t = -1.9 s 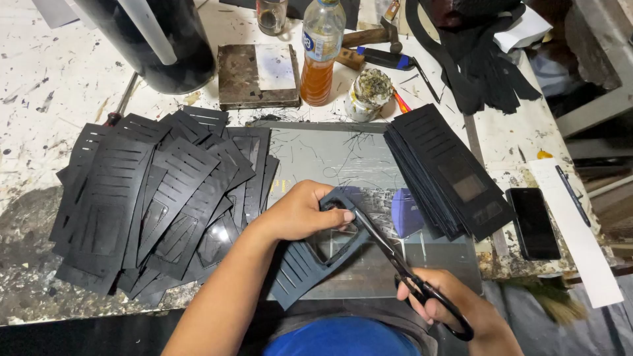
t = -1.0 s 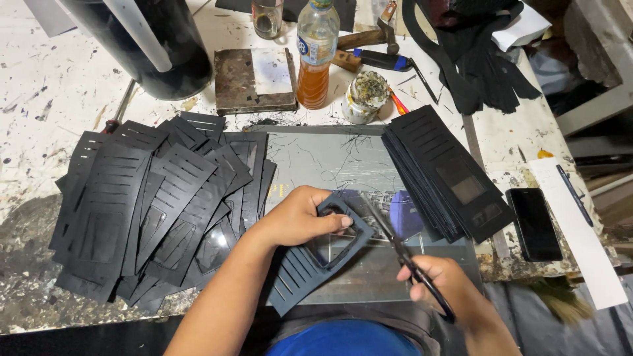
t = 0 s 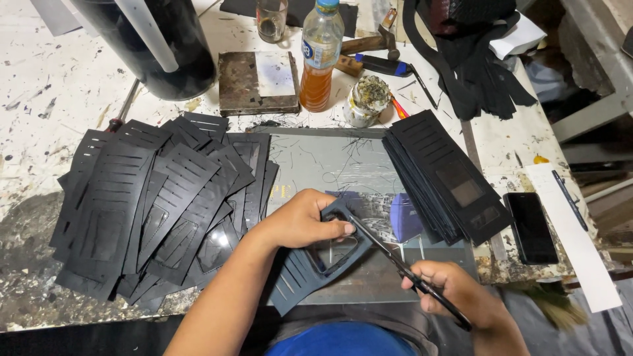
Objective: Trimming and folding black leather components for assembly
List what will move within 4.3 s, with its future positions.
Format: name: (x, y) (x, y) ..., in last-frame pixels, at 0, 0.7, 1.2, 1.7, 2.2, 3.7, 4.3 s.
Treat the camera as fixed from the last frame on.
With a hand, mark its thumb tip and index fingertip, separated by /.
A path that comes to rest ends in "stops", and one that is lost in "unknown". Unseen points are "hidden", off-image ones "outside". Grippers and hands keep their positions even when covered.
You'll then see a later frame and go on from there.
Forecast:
black scissors: (407, 272) (408, 249) (407, 243) (407, 243) hidden (382, 254) (384, 255)
black slotted leather panel with window: (316, 260) (322, 252) (345, 240) (370, 243) (370, 253) (358, 186) (372, 193)
left hand: (351, 231)/(344, 234) (351, 217)/(350, 217) (328, 190)/(347, 163) (336, 188)/(339, 160) (347, 201)/(353, 198) (332, 184)/(329, 153) (337, 193)/(337, 161)
right hand: (419, 303)/(407, 290) (403, 268)/(411, 265) (320, 267)/(351, 193) (374, 236)/(357, 214) (369, 241)/(355, 231) (402, 284)/(367, 283) (411, 271)/(367, 286)

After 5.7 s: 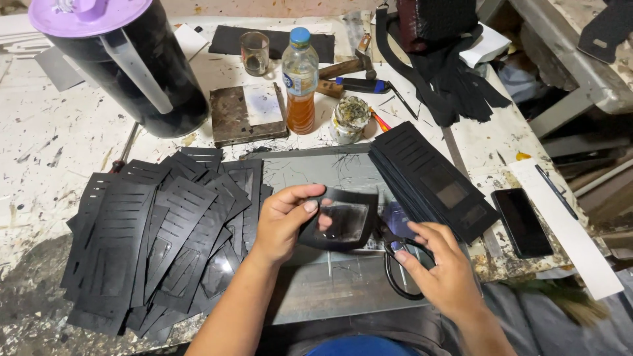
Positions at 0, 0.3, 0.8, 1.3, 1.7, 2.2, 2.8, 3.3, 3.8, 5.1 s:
black slotted leather panel with window: (341, 222) (360, 266) (403, 227) (427, 187) (433, 183) stops
black slotted leather panel with window: (115, 243) (115, 243) (115, 243) (115, 243) (115, 243) (115, 243) (115, 243) (119, 240) (117, 244) (325, 210)
left hand: (316, 207)/(321, 189) (332, 227)/(344, 219) (306, 195)/(314, 180) (333, 209)/(335, 195) (338, 211)/(341, 199) (349, 222)/(351, 210) (262, 218)/(257, 194) (150, 236)/(82, 223) (97, 235)/(104, 234) (302, 172)/(304, 170)
right hand: (402, 256)/(409, 225) (386, 266)/(377, 253) (437, 233)/(431, 222) (430, 226)/(467, 170) (429, 218)/(464, 179) (394, 275)/(402, 252) (399, 270)/(396, 255) (398, 269)/(399, 255) (399, 265)/(400, 259) (338, 193)/(327, 205)

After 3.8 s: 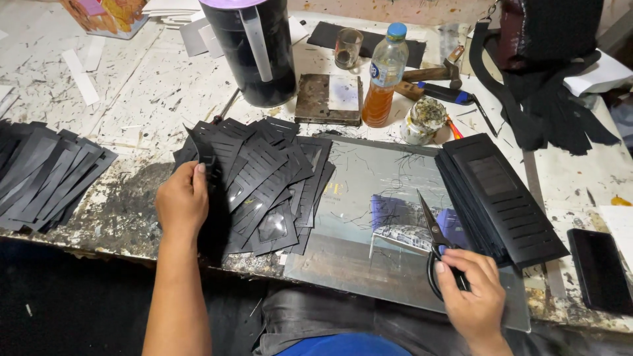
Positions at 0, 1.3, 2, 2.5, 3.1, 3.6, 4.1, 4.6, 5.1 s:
black slotted leather panel with window: (210, 178) (381, 190) (379, 204) (385, 214) (374, 213) (375, 209) (376, 214) (375, 212) (363, 210)
left hand: (199, 167)/(202, 169) (367, 157)/(369, 156) (388, 175)/(391, 180) (391, 181)/(396, 186) (389, 177)/(393, 187) (386, 171)/(389, 185) (390, 180)/(396, 188) (385, 175)/(387, 182) (379, 170)/(382, 177)
right hand: (441, 263)/(444, 258) (396, 178)/(384, 187) (402, 173)/(402, 169) (419, 177)/(418, 182) (412, 184)/(417, 184) (415, 177)/(417, 181) (418, 177)/(419, 181) (410, 176)/(414, 182) (400, 174)/(410, 164)

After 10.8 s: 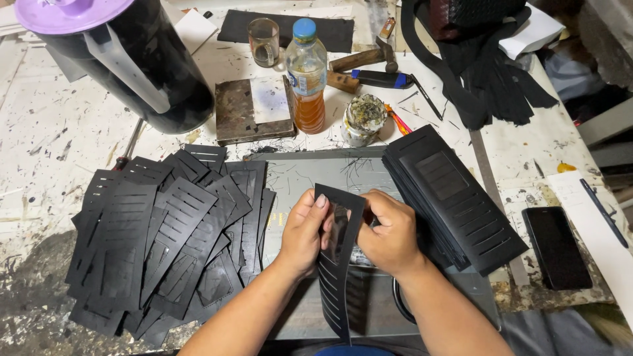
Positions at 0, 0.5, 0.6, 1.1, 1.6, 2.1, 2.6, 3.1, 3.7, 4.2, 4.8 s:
black slotted leather panel with window: (334, 261) (335, 263) (335, 263) (321, 254) (301, 260) (325, 263) (334, 267) (323, 257) (332, 264) (337, 263) (339, 265)
left hand: (324, 198)/(332, 205) (329, 201)/(335, 208) (329, 201)/(336, 208) (303, 188)/(314, 197) (311, 196)/(327, 200) (328, 199)/(339, 203) (333, 203)/(346, 208) (326, 199)/(338, 205) (331, 200)/(340, 211) (333, 199)/(340, 210) (336, 197)/(341, 214)
right hand: (344, 206)/(350, 212) (342, 207)/(348, 210) (344, 207)/(350, 214) (346, 224)/(347, 228) (341, 206)/(339, 190) (352, 206)/(354, 209) (361, 213)/(366, 214) (356, 211)/(361, 210) (338, 208)/(355, 217) stops

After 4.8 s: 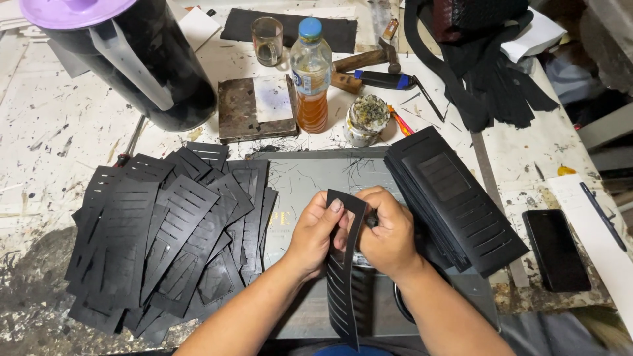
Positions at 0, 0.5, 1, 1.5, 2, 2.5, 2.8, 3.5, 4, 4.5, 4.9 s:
black slotted leather panel with window: (341, 265) (339, 266) (339, 265) (339, 264) (338, 266) (341, 266) (340, 266) (340, 262) (343, 258) (340, 237) (343, 234)
left hand: (339, 198)/(344, 214) (342, 203)/(342, 209) (336, 201)/(339, 204) (339, 202)/(343, 212) (339, 202)/(343, 207) (337, 202)/(341, 205) (335, 202)/(340, 205) (331, 198)/(335, 202) (326, 197)/(332, 197) (312, 189)/(315, 188) (322, 199)/(324, 169)
right hand: (343, 209)/(357, 217) (343, 210)/(360, 219) (349, 209)/(359, 214) (345, 208)/(354, 215) (348, 210)/(355, 216) (354, 211)/(358, 214) (344, 207)/(346, 211) (348, 206)/(351, 215) (353, 204)/(355, 213) (349, 202)/(343, 220) (349, 200)/(343, 219)

